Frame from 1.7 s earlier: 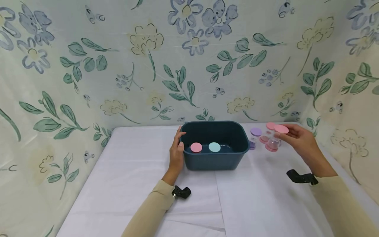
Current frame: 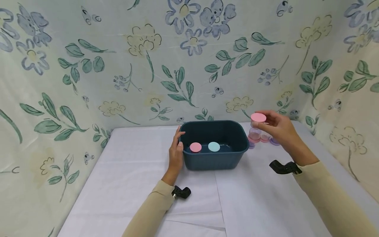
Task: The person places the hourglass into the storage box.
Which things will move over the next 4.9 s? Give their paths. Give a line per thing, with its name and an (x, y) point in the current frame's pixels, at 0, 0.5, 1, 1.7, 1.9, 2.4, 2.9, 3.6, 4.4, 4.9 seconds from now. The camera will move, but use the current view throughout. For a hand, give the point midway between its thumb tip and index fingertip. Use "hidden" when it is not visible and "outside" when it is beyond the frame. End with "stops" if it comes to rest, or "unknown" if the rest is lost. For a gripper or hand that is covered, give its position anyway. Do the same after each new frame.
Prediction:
pink hourglass: (256, 127) (250, 126) (242, 129) (233, 137) (230, 140) (230, 141) (230, 145) (229, 147) stops
right hand: (258, 119) (253, 117) (246, 121) (235, 130) (234, 134) (234, 135) (233, 141) (232, 143) (232, 146) (232, 147)

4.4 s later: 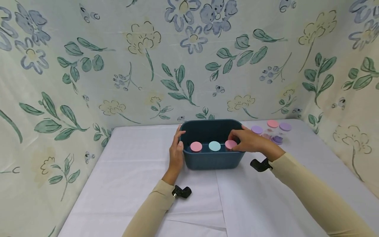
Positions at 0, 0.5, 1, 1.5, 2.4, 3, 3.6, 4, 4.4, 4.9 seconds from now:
right hand: (233, 146) (233, 146) (232, 145) (233, 145) (241, 131) (250, 124) (261, 121) (263, 122) (262, 125) (261, 127)

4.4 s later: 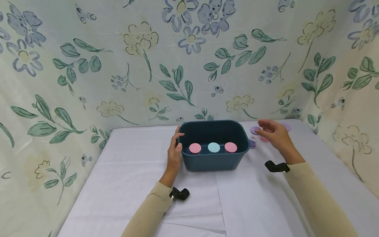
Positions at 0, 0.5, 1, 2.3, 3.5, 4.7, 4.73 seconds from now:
purple hourglass: (253, 138) (253, 138) (250, 136) (253, 132) (249, 110) (198, 123) (199, 123)
right hand: (261, 125) (260, 127) (259, 130) (260, 127) (264, 107) (224, 112) (223, 112)

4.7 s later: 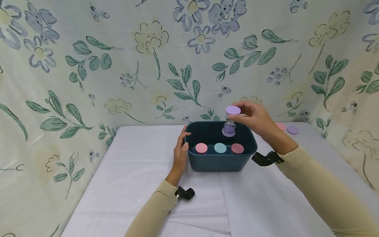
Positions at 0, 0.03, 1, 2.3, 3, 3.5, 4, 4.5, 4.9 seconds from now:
purple hourglass: (231, 122) (230, 122) (211, 128) (205, 136) (205, 138) stops
right hand: (233, 112) (232, 112) (214, 120) (206, 131) (207, 133) (207, 134) (207, 135) (208, 132) (210, 128)

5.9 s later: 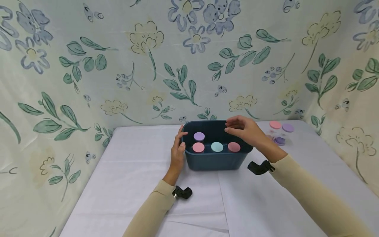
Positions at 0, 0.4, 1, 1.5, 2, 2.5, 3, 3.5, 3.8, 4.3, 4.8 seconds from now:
pink hourglass: (272, 132) (272, 132) (272, 132) (272, 132) (272, 132) (272, 132) (272, 132) (272, 129) (271, 129) (271, 126) (279, 123)
right hand: (230, 126) (243, 121) (265, 112) (274, 112) (280, 113) (280, 117) (278, 121) (276, 125) (275, 125) (275, 121) (284, 116)

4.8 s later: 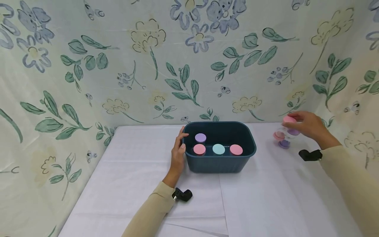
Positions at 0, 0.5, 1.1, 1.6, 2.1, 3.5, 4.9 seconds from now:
pink hourglass: (284, 128) (279, 124) (265, 120) (255, 117) (243, 120) (223, 136) (218, 139)
right hand: (290, 119) (284, 114) (270, 110) (258, 106) (246, 109) (225, 128) (219, 134)

